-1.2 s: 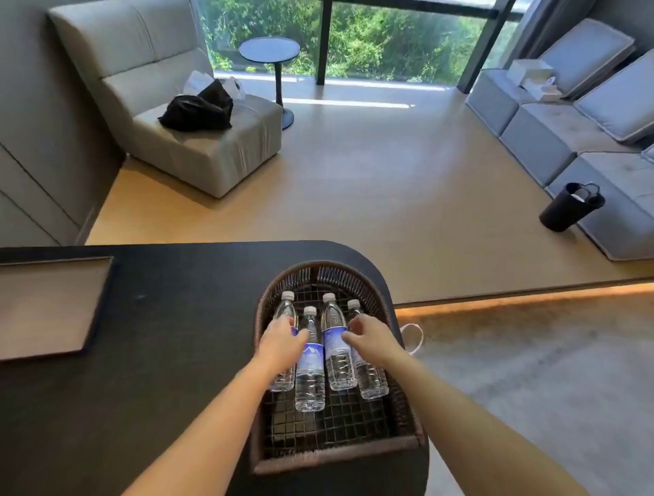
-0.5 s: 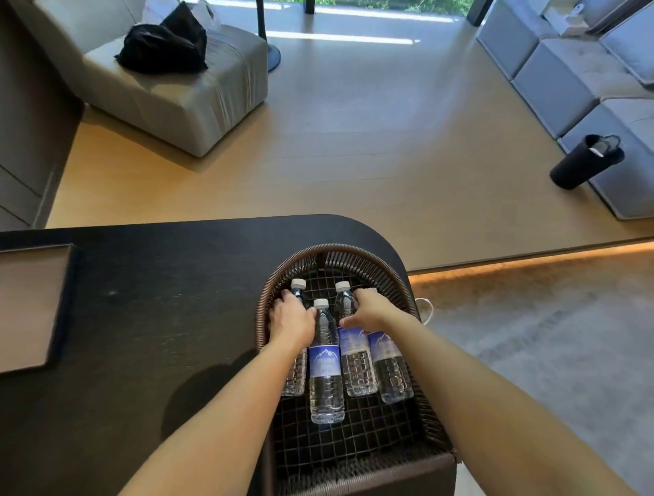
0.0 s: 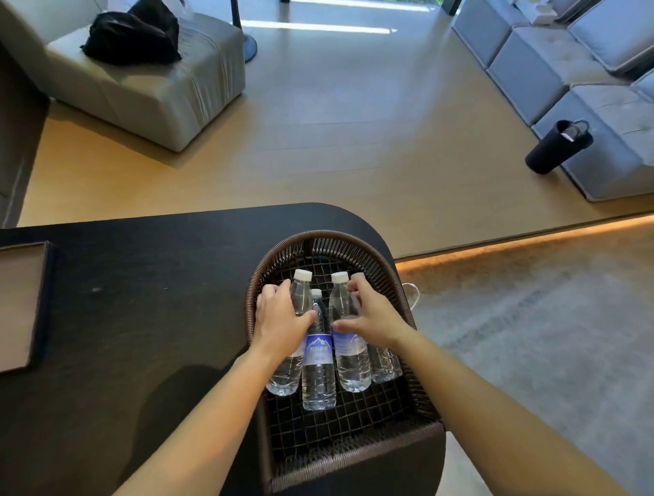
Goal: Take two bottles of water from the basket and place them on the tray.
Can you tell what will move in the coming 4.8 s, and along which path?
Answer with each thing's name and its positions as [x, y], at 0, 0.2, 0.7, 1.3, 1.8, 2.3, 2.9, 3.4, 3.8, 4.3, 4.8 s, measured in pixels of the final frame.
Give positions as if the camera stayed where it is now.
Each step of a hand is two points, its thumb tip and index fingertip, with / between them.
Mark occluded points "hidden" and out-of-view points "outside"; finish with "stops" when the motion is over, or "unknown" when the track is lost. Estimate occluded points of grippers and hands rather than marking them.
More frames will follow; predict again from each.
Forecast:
clear water bottle with blue label: [292, 333] [292, 340] [290, 359] outside outside outside outside outside outside outside outside
clear water bottle with blue label: [347, 333] [349, 341] [362, 370] outside outside outside outside outside outside outside outside
left hand: [314, 312]/[299, 292] [314, 327]/[294, 289] [316, 359]/[292, 301] outside outside outside outside outside outside outside outside
right hand: [337, 329]/[346, 297] [339, 339]/[346, 296] [343, 368]/[370, 303] outside outside outside outside outside outside outside outside

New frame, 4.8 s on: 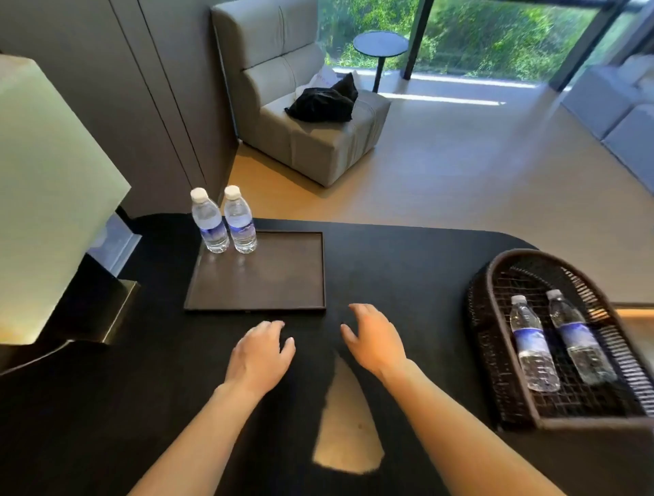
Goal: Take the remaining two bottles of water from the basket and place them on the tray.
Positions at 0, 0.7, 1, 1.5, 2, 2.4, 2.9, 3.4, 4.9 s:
clear water bottle with blue label: [531, 344] [531, 344] [531, 344] [531, 344] [522, 346] [522, 348] [545, 351] [606, 355] [196, 257]
clear water bottle with blue label: [577, 337] [577, 337] [577, 337] [577, 337] [551, 341] [553, 342] [583, 343] [652, 358] [249, 256]
left hand: [290, 335]/[281, 320] [569, 436]/[544, 426] [599, 398]/[579, 396] [549, 328]/[528, 322] [540, 327]/[512, 312] [542, 331]/[514, 310] [567, 342]/[546, 307] [636, 354]/[617, 307] [213, 260]/[188, 233]
right hand: [343, 323]/[352, 302] [623, 456]/[621, 437] [646, 419]/[648, 417] [585, 331]/[586, 323] [545, 322]/[555, 309] [549, 328]/[546, 307] [578, 336]/[590, 302] [645, 358]/outside [230, 260]/[249, 229]

